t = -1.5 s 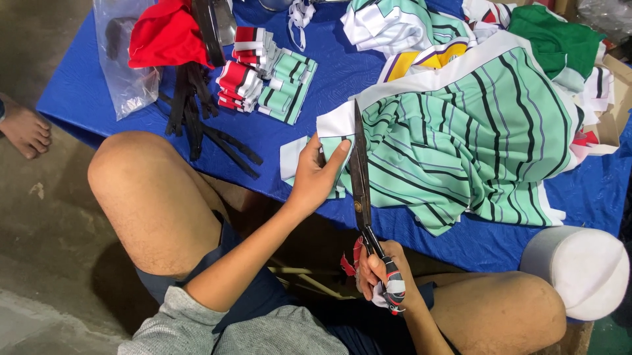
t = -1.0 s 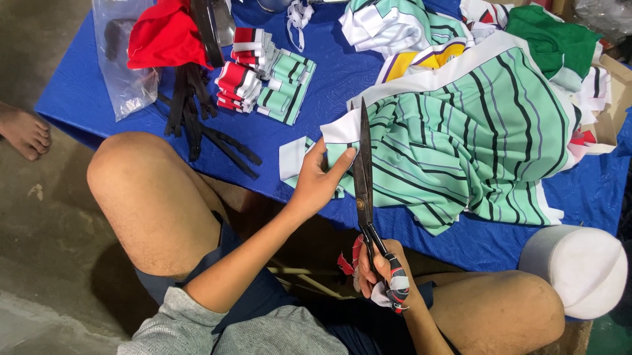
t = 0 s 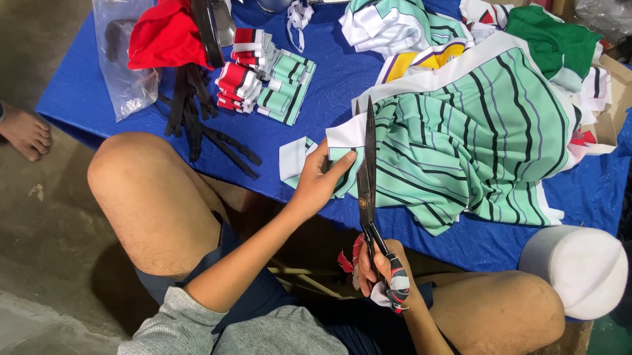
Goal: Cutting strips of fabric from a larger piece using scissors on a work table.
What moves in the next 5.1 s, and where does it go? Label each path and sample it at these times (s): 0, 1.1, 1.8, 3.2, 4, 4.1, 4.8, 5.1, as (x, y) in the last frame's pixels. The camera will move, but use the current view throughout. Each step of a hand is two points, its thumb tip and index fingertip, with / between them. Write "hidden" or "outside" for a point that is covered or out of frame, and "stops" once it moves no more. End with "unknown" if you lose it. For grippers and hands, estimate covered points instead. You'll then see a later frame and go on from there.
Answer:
large black tailor's scissors: (366, 204) (364, 205) (370, 201) (465, 139) stops
mint striped fabric strip with white ends: (340, 159) (338, 161) (337, 163) (298, 146) (305, 159) stops
left hand: (352, 153)/(356, 141) (352, 156)/(357, 145) (351, 156)/(357, 149) (338, 153)/(334, 133) (355, 148)/(352, 151) (357, 152)/(355, 155) (335, 119)/(349, 122) (337, 127)/(348, 117)
right hand: (374, 257)/(368, 270) (374, 259)/(369, 272) (376, 251)/(373, 270) (352, 191)/(369, 167) (353, 191)/(375, 171) (349, 191)/(367, 171) (408, 177)/(411, 176) (418, 176)/(421, 175)

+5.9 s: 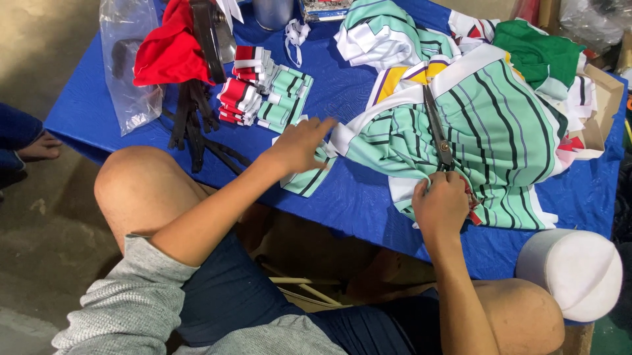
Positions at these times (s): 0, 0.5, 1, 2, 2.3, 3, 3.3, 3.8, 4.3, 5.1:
mint striped fabric strip with white ends: (304, 174) (334, 170) (351, 184) (369, 177) (382, 175) (400, 174) (398, 169) (401, 172) (408, 170) (407, 170)
left hand: (324, 166)/(335, 128) (342, 161)/(339, 157) (361, 173)/(363, 177) (366, 185)/(369, 168) (366, 183)/(358, 183) (355, 186)/(357, 185) (349, 178)/(350, 174) (348, 185)/(346, 179) (343, 186)/(343, 184) (333, 190)/(342, 177)
right hand: (426, 184)/(431, 184) (378, 186)/(385, 176) (367, 186)/(373, 175) (389, 178)/(380, 181) (411, 172)/(401, 174) (463, 168)/(454, 166) (455, 167)/(448, 164) (465, 167)/(458, 162) (479, 168)/(471, 162) (476, 166)/(480, 159)

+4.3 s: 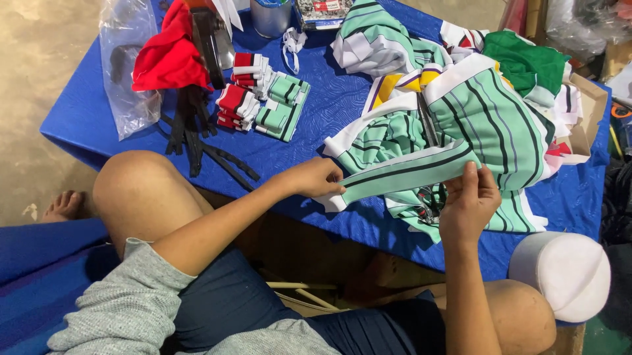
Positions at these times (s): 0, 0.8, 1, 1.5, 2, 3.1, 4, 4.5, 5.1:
mint striped fabric strip with white ends: (403, 174) (403, 173) (404, 173) (360, 190) (379, 185) (355, 191) (355, 197) (370, 198) (366, 195)
left hand: (340, 189)/(340, 188) (330, 194)/(339, 181) (332, 201)/(340, 187) (342, 195)/(343, 192) (354, 192)/(353, 189) (351, 184)/(351, 185) (355, 174)/(363, 171) (372, 173)/(372, 155) (367, 160)/(363, 182)
right hand: (471, 172)/(464, 166) (468, 170)/(472, 163) (465, 171)/(470, 163) (368, 189)/(369, 182) (411, 175)/(415, 177) (362, 196)/(359, 187) (356, 198)/(353, 199) (368, 189)/(364, 176) (360, 193)/(358, 182)

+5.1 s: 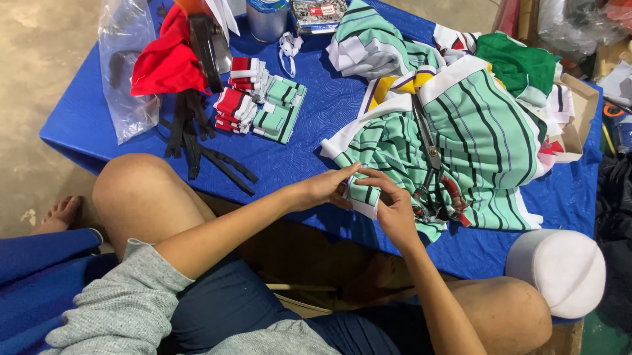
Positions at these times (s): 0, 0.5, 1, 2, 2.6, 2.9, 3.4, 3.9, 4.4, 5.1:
mint striped fabric strip with white ends: (363, 194) (365, 196) (364, 185) (367, 183) (364, 179) (363, 180) (363, 178) (359, 174) (292, 111) (284, 104)
left hand: (364, 159)/(360, 182) (368, 172)/(371, 189) (363, 182)/(363, 186) (359, 183)/(364, 188) (361, 180)/(365, 175) (359, 180)/(364, 175) (358, 181)/(362, 174) (352, 172)/(354, 171) (249, 48)/(262, 57) (265, 54)/(275, 65)
right hand: (357, 192)/(356, 181) (362, 190)/(361, 178) (384, 183)/(373, 170) (374, 185)/(370, 177) (373, 183)/(368, 171) (368, 184)/(370, 172) (368, 184)/(369, 174) (365, 175)/(365, 170) (297, 108)/(305, 105) (277, 109)/(285, 104)

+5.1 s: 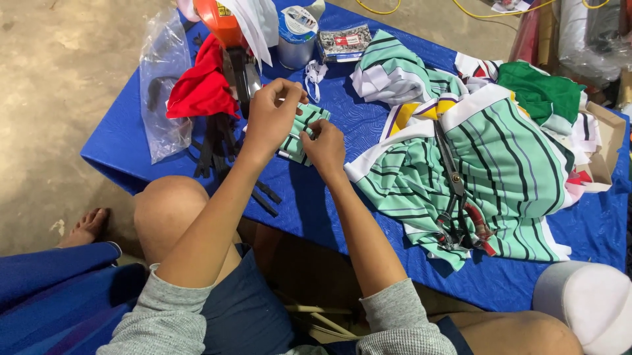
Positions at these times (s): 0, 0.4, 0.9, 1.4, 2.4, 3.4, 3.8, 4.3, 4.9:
large black tailor's scissors: (456, 182) (456, 182) (456, 182) (456, 182) (456, 182) (457, 182) (457, 186) (457, 194) (500, 165)
left hand: (299, 87)/(307, 96) (303, 87)/(310, 98) (297, 154)/(298, 156) (290, 157)/(297, 145) (309, 163)/(310, 141) (323, 134)/(338, 132) (375, 215)/(378, 189) (377, 183)/(370, 160) (352, 171)/(352, 167)
right hand: (302, 133)/(311, 128) (308, 127)/(312, 122) (304, 143)/(306, 135) (310, 130)/(303, 122) (321, 126)/(321, 116) (452, 211)/(467, 209) (449, 226)/(464, 224) (444, 212)/(449, 233) (475, 205)/(489, 203)

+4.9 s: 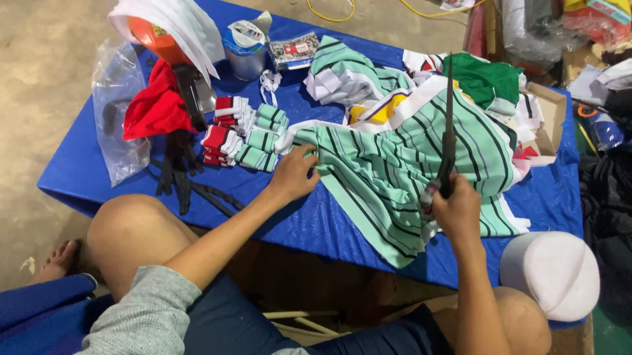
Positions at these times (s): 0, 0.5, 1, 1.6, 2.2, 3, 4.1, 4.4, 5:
large black tailor's scissors: (448, 148) (467, 142) (464, 148) (420, 160) (397, 157) (380, 161) (385, 163) (389, 166) (391, 166)
large mint striped fabric with white border: (420, 165) (418, 167) (409, 149) (410, 153) (410, 160) (416, 151) (410, 154) (406, 152) (405, 153)
left hand: (316, 170)/(315, 166) (312, 164)/(322, 146) (348, 83)/(377, 37) (334, 220)/(329, 195) (320, 163)/(321, 162) (354, 161)/(352, 128) (317, 202)/(307, 168) (315, 199)/(314, 179) (314, 208)/(312, 178)
right hand: (431, 189)/(444, 186) (450, 178)/(468, 172) (447, 184)/(460, 181) (398, 181)/(399, 184) (379, 185)/(381, 183) (365, 193)/(367, 192) (363, 184)/(369, 194) (378, 178)/(369, 193) (401, 170)/(391, 196)

